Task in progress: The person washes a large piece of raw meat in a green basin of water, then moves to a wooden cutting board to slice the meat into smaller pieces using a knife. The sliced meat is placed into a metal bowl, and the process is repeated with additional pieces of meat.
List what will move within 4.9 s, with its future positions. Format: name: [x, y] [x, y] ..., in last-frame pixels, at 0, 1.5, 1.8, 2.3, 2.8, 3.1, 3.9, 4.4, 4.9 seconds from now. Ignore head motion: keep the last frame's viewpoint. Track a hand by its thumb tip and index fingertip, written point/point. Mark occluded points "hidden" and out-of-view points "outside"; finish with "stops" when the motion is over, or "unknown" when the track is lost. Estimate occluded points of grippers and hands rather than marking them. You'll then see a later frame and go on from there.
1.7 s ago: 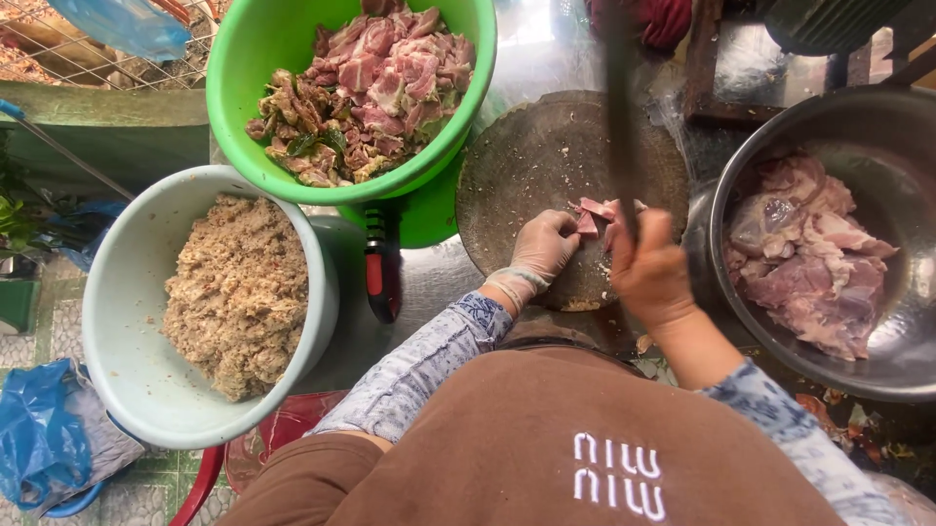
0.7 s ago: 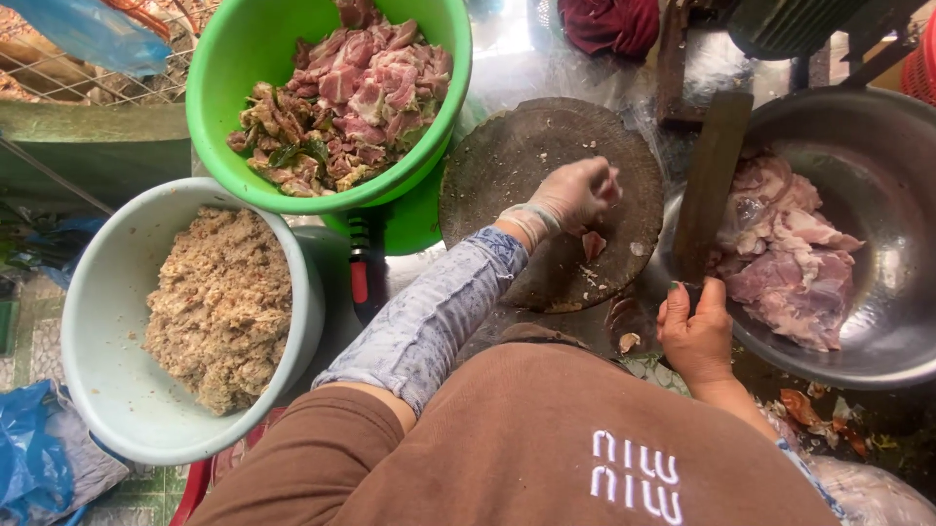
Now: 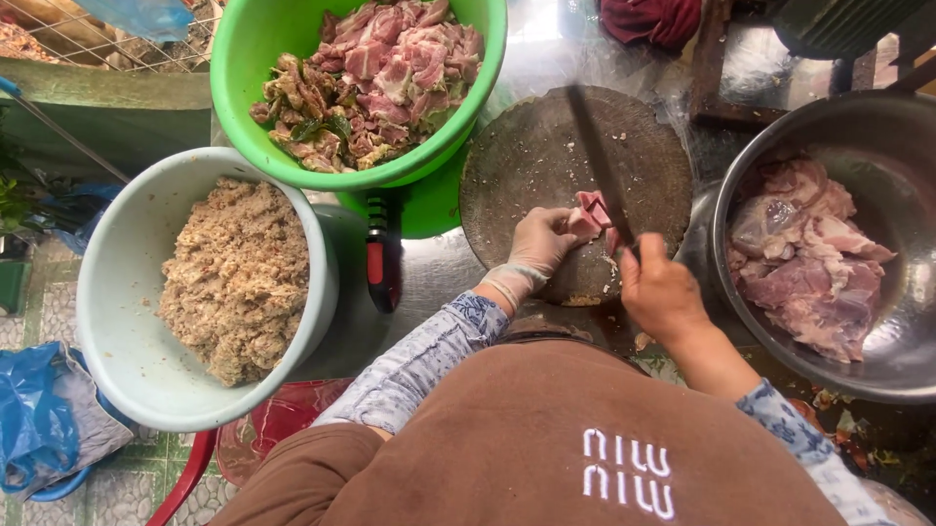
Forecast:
cleaver with black handle: [604, 178] [577, 230] [655, 232] [637, 250] [820, 255] outside [929, 303] [915, 299] [639, 247]
small bunch of raw meat chunks: [592, 216] [592, 219] [606, 217] [605, 212] [792, 164] hidden hidden hidden hidden
medium piece of pink raw meat: hidden hidden hidden hidden hidden hidden [784, 176] [798, 184] [577, 236]
left hand: [587, 236]/[576, 219] [572, 228]/[562, 216] [597, 225]/[581, 182] [619, 223]/[595, 187] [802, 190]/[788, 127] [782, 228]/[784, 190] [753, 227]/[748, 206] [782, 184]/[792, 188] [584, 219]/[590, 215]
right hand: [622, 260]/[640, 254] [604, 287]/[625, 284] [656, 316]/[673, 312] [642, 306]/[641, 305] [776, 324]/[772, 307] [865, 364]/[858, 369] [840, 356]/[836, 362] [824, 359]/[825, 364] [661, 320]/[673, 294]

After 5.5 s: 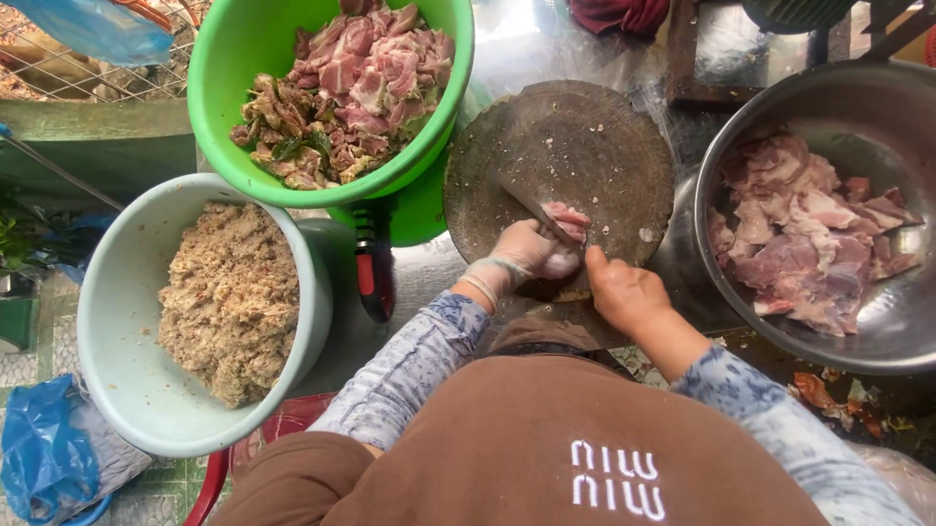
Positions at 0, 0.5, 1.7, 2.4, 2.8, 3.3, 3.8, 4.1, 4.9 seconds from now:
cleaver with black handle: [551, 225] [541, 219] [519, 196] [581, 238] [580, 254] [558, 221] [549, 200] [552, 220] [558, 223]
medium piece of pink raw meat: [563, 238] [571, 284] [551, 212] [561, 213] stops
left hand: [558, 242]/[568, 230] [571, 258]/[574, 259] [527, 233]/[522, 212] [540, 213]/[528, 198] [545, 213]/[534, 214] [548, 216]/[535, 215] [552, 223]/[543, 212] [550, 223]/[535, 205] [528, 205]/[526, 210]
right hand: [606, 282]/[605, 271] [598, 289]/[608, 276] [558, 261]/[565, 245] [604, 307]/[617, 293] [614, 326]/[624, 308] [566, 269]/[578, 261] [571, 264]/[586, 257] [579, 284]/[593, 276] [591, 288]/[603, 275]

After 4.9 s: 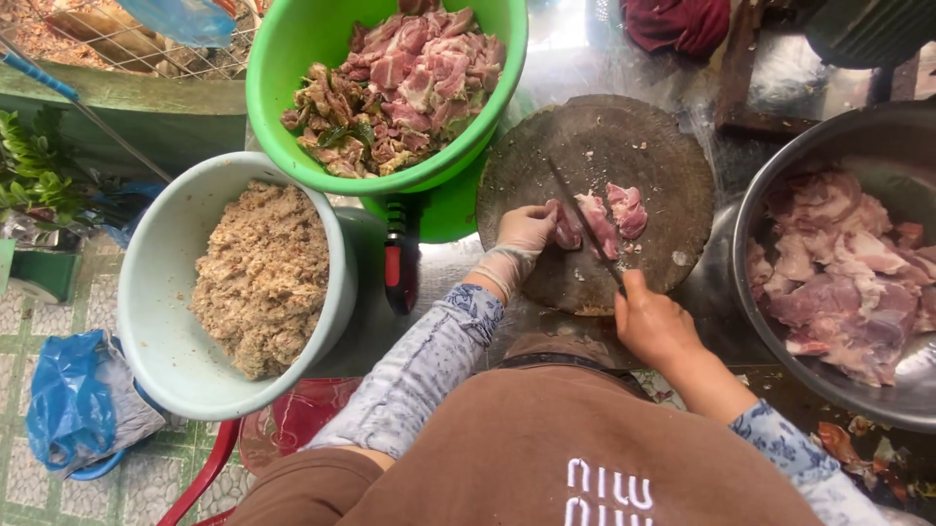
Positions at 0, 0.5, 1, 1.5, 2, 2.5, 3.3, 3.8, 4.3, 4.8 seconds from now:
cleaver with black handle: [589, 231] [587, 249] [586, 216] [603, 270] [580, 239] [584, 247] [615, 259] [586, 271] [554, 253] [592, 256]
left hand: [559, 210]/[557, 214] [560, 207]/[551, 207] [553, 202]/[545, 208] [555, 199]/[553, 213] [563, 214]/[552, 211] [558, 215]/[552, 214] [515, 206]/[516, 202] [537, 228]/[526, 236] [541, 246]/[530, 241] [527, 233]/[515, 231]
right hand: [617, 300]/[631, 288] [611, 313]/[629, 307] [600, 278]/[609, 263] [615, 326]/[627, 314] [594, 277]/[604, 268] [617, 300]/[622, 291] [640, 319]/[651, 309] [626, 335]/[633, 319] [585, 309]/[592, 298] [629, 320]/[633, 308]

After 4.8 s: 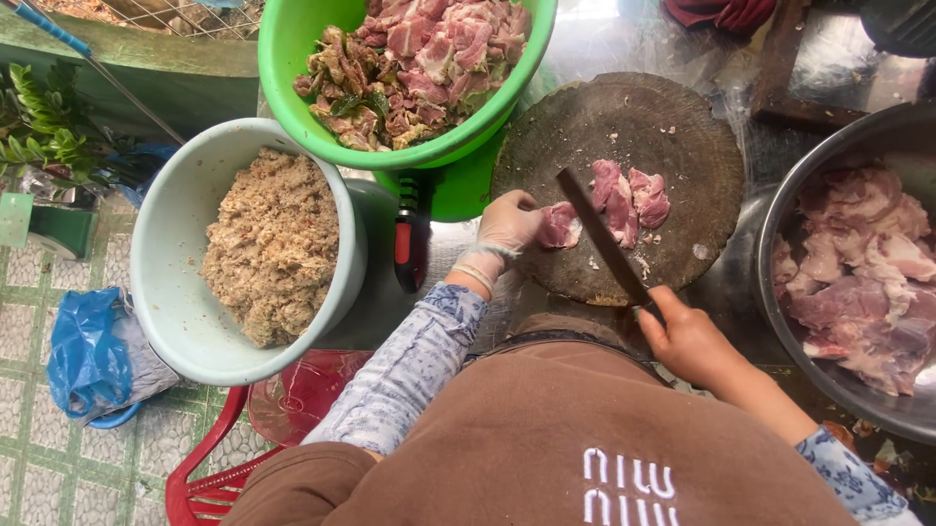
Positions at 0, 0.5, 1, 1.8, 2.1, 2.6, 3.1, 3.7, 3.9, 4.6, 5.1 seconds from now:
cleaver with black handle: [608, 247] [591, 209] [677, 250] [672, 195] [648, 210] [670, 220] [670, 220] [670, 220] [670, 220] [670, 220] [650, 202]
medium piece of pink raw meat: [608, 206] [612, 200] [630, 200] [518, 30] outside stops
large slab of raw meat: [860, 324] [860, 324] [860, 324] [860, 324] [860, 324] [860, 324] [829, 281] [814, 260] [821, 253] [803, 156] [581, 178]
left hand: [542, 219]/[530, 216] [556, 225]/[544, 221] [625, 226]/[600, 157] [519, 17]/[520, 4] outside [711, 152]/[709, 131] [649, 159]/[651, 158] [669, 168]/[668, 169] [664, 174]/[666, 177] [686, 167]/[691, 124] [557, 170]/[548, 165]
right hand: [642, 315]/[647, 303] [618, 271]/[626, 266] [665, 318]/[668, 315] [661, 295]/[668, 280] [663, 290]/[679, 264] [844, 272]/[856, 254] [824, 297]/[906, 240] [815, 262]/[844, 248] [813, 253]/[873, 243] [811, 176]/[888, 128] [647, 260]/[687, 206]

